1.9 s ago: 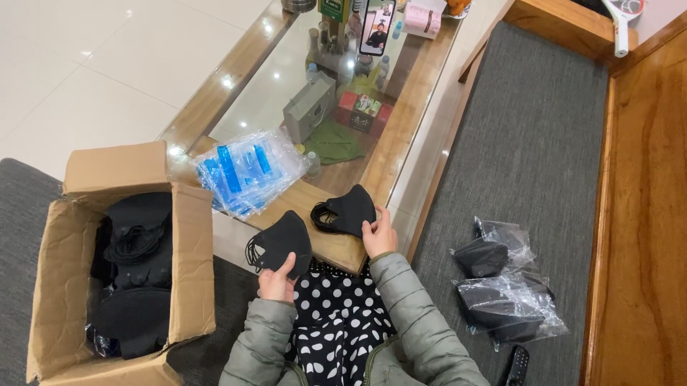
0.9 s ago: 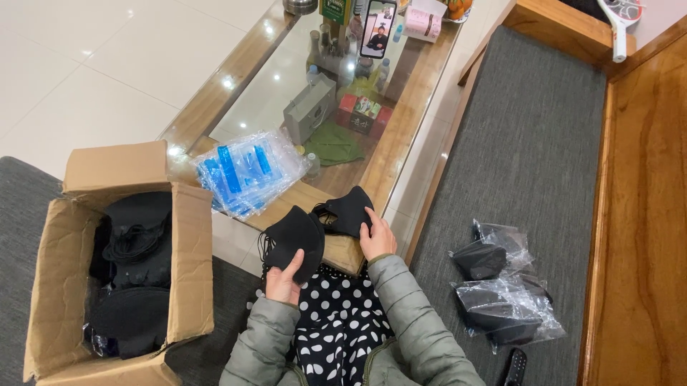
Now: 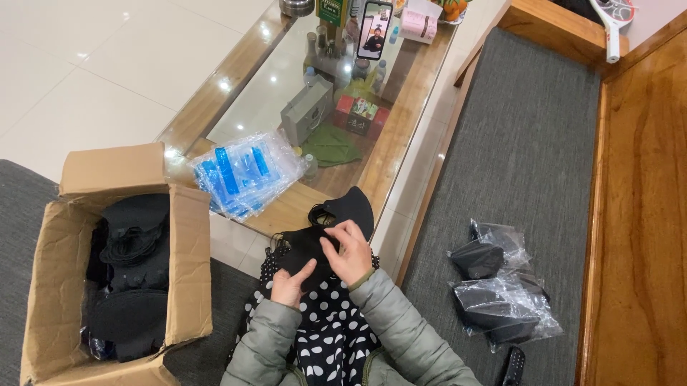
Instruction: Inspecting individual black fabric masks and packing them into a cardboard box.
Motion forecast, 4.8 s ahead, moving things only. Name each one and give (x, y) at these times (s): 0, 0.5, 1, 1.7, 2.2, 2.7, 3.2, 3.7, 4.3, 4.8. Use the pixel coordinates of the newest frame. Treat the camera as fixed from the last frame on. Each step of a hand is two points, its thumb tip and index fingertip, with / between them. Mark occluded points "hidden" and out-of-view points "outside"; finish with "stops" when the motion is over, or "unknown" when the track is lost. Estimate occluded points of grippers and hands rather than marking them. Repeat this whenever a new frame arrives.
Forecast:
small bunch of black fabric masks: (301, 252) (290, 255) (273, 244) (289, 244) (294, 243) (300, 251) (288, 256) (277, 246) (287, 244) (298, 246)
black fabric mask: (301, 248) (300, 234) (348, 210) (348, 211) (350, 210) (350, 210) (350, 210) hidden hidden hidden
black fabric mask: hidden hidden hidden hidden hidden (299, 247) (296, 236) (349, 210) (350, 209) (356, 209)
left hand: (320, 259)/(311, 256) (303, 262)/(297, 260) (283, 256)/(277, 256) (299, 251)/(293, 246) (304, 252)/(297, 249) (307, 264)/(298, 262) (299, 263)/(292, 265) (289, 255)/(275, 261) (298, 253)/(291, 250) (310, 254)/(301, 249)
right hand: (321, 238)/(324, 232) (315, 248)/(311, 244) (362, 221)/(369, 213) (361, 225)/(369, 208) (360, 223)/(370, 205) (323, 235)/(324, 225) (330, 238)/(318, 234) (365, 221)/(370, 214) (358, 224)/(361, 209) (359, 220)/(360, 206)

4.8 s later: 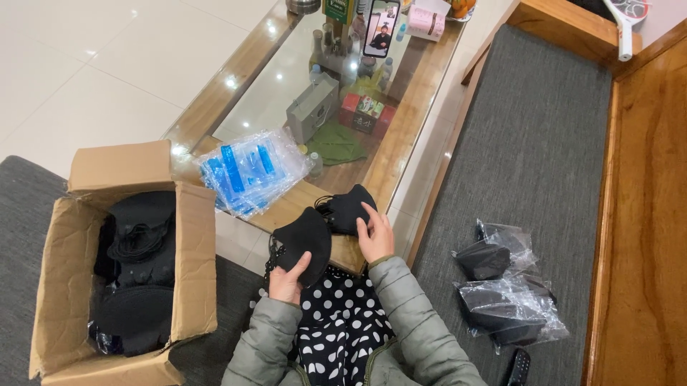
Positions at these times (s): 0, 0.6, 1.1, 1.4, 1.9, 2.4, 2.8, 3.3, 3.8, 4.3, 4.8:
small bunch of black fabric masks: (301, 243) (298, 247) (278, 248) (281, 245) (288, 241) (295, 241) (304, 244) (301, 244) (288, 253) (282, 250) (282, 254)
black fabric mask: hidden (300, 242) (330, 212) (353, 208) (351, 208) (353, 207) (353, 207) (353, 207) (353, 207) hidden hidden
black fabric mask: hidden hidden hidden hidden hidden hidden (304, 242) (302, 238) (300, 237) (354, 208) (353, 212)
left hand: (313, 252)/(303, 246) (310, 256)/(302, 260) (288, 261)/(277, 268) (290, 258)/(280, 265) (294, 257)/(286, 261) (303, 250)/(296, 248) (315, 253)/(306, 255) (312, 258)/(304, 258) (295, 259)/(290, 261) (287, 260)/(278, 256) (287, 264)/(270, 266)
right hand: (363, 218)/(364, 204) (320, 248)/(323, 245) (346, 220)/(346, 218) (367, 219)/(374, 210) (363, 223)/(369, 206) (362, 222)/(369, 205) (333, 224)/(330, 216) (321, 247)/(321, 242) (330, 237)/(325, 231) (365, 225)/(370, 217) (357, 218)/(381, 201)

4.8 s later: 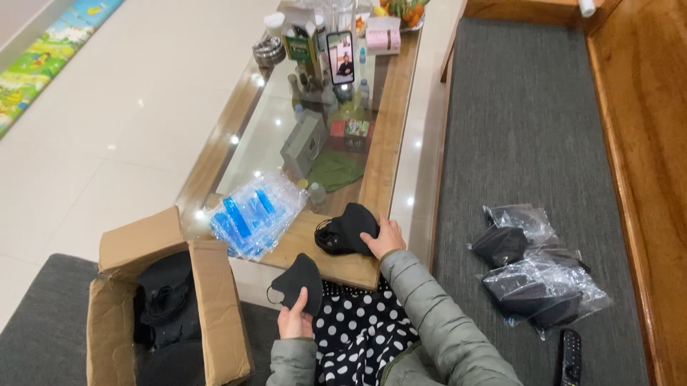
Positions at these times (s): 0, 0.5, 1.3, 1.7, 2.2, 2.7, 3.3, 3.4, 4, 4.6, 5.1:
stack of black fabric masks: (346, 234) (346, 234) (346, 234) (346, 239) (342, 244) (343, 248) (332, 247) (329, 252) (321, 254) (330, 232) (330, 234)
small bunch of black fabric masks: (298, 283) (314, 275) (352, 225) hidden hidden hidden hidden hidden hidden hidden hidden
left hand: (303, 291)/(292, 297) (321, 284)/(312, 293) (331, 312)/(329, 300) (326, 267)/(319, 255) (336, 254)/(333, 220) (339, 254)/(339, 238) (323, 246)/(296, 232) (312, 245)/(296, 238) (314, 238)/(318, 231) (274, 224)/(260, 206) (248, 217)/(247, 212)
right hand: (361, 233)/(381, 211) (327, 286)/(326, 276) (360, 222)/(373, 204) (354, 243)/(370, 228) (345, 251)/(348, 234) (349, 257)/(349, 235) (343, 252)/(349, 236) (338, 260)/(343, 240) (331, 255)/(333, 237) (337, 231)/(340, 225) (338, 235)/(338, 227)

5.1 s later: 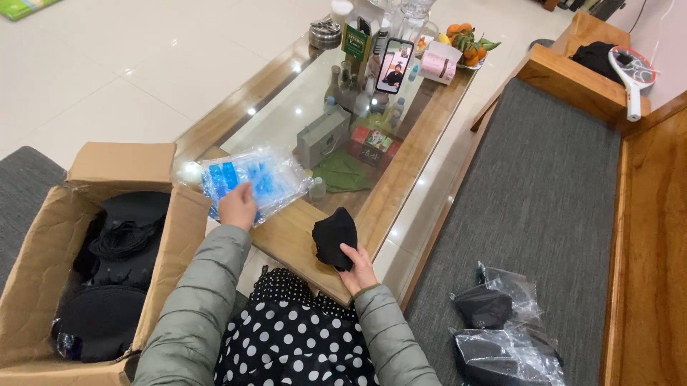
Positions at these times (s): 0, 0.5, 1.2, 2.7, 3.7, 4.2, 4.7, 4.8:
stack of black fabric masks: (335, 238) (357, 240) (342, 251) (340, 263) (311, 257) (372, 255) (467, 300) (476, 306)
clear plastic bag with blue strip: (252, 182) (294, 226) (294, 227) (324, 247) (312, 255) (372, 255) (466, 302) (476, 308)
left hand: (250, 190)/(251, 184) (290, 258)/(299, 247) (310, 243)/(313, 240) (338, 255)/(322, 246) (300, 258)/(314, 246) (304, 292)/(317, 277) (299, 288)/(309, 280) (297, 287)/(307, 280)
right hand: (338, 242)/(340, 233) (359, 241)/(360, 242) (344, 255)/(350, 246) (342, 266)/(346, 251) (343, 278)/(384, 241) (370, 263)/(383, 249) (472, 302)/(489, 305) (484, 309)/(499, 313)

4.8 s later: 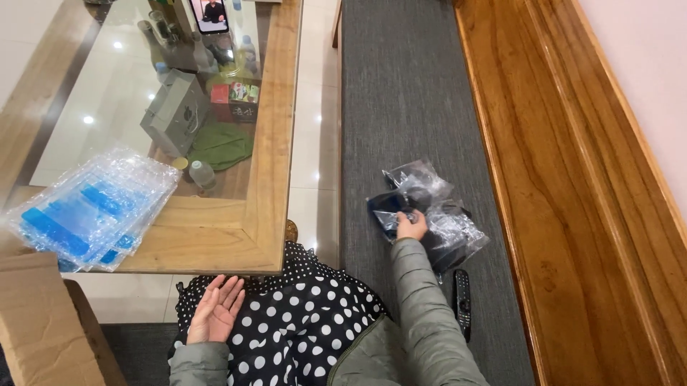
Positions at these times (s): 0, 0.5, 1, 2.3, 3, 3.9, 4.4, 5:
thick bundle of black fabric masks: outside outside outside outside (239, 240) (235, 247) (216, 259) (208, 262)
left hand: (215, 290)/(224, 277) (215, 292)/(222, 277) (56, 343)/(53, 317) outside (231, 251)/(215, 224) (226, 269)/(217, 225) (227, 263)/(216, 248) (226, 264)/(217, 257)
right hand: (399, 210)/(411, 207) (411, 201)/(446, 194) (248, 249)/(245, 226) (235, 248)/(229, 225) (248, 242)/(248, 224) (246, 253)/(241, 235) (228, 258)/(229, 240) (229, 266)/(218, 258)

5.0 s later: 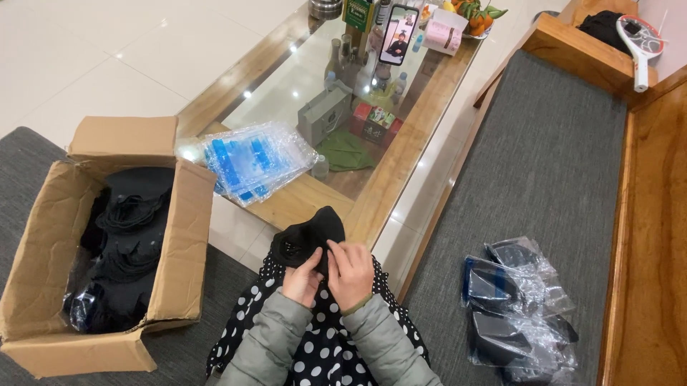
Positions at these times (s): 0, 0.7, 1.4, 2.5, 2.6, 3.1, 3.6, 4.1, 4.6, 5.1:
thick bundle of black fabric masks: (311, 240) (287, 252) (289, 251) (292, 252) (289, 254) (288, 252) (289, 255) stops
black fabric mask: (322, 231) (353, 216) stops
black fabric mask: hidden hidden hidden (297, 242) (297, 239) (356, 214) stops
left hand: (322, 249)/(315, 240) (300, 261)/(291, 250) (299, 258)/(293, 247) (308, 262)/(299, 253) (307, 263)/(300, 254) (303, 264)/(294, 254) (304, 266)/(297, 254) (304, 262)/(296, 250) (307, 258)/(296, 249) (311, 260)/(293, 251)
right hand: (330, 251)/(327, 240) (363, 222)/(367, 222) (354, 229)/(363, 213) (309, 260)/(307, 254) (314, 255)/(307, 250) (368, 224)/(373, 221) (364, 226)/(378, 212) (362, 225)/(367, 213) (324, 231)/(319, 220) (306, 248)/(307, 244)

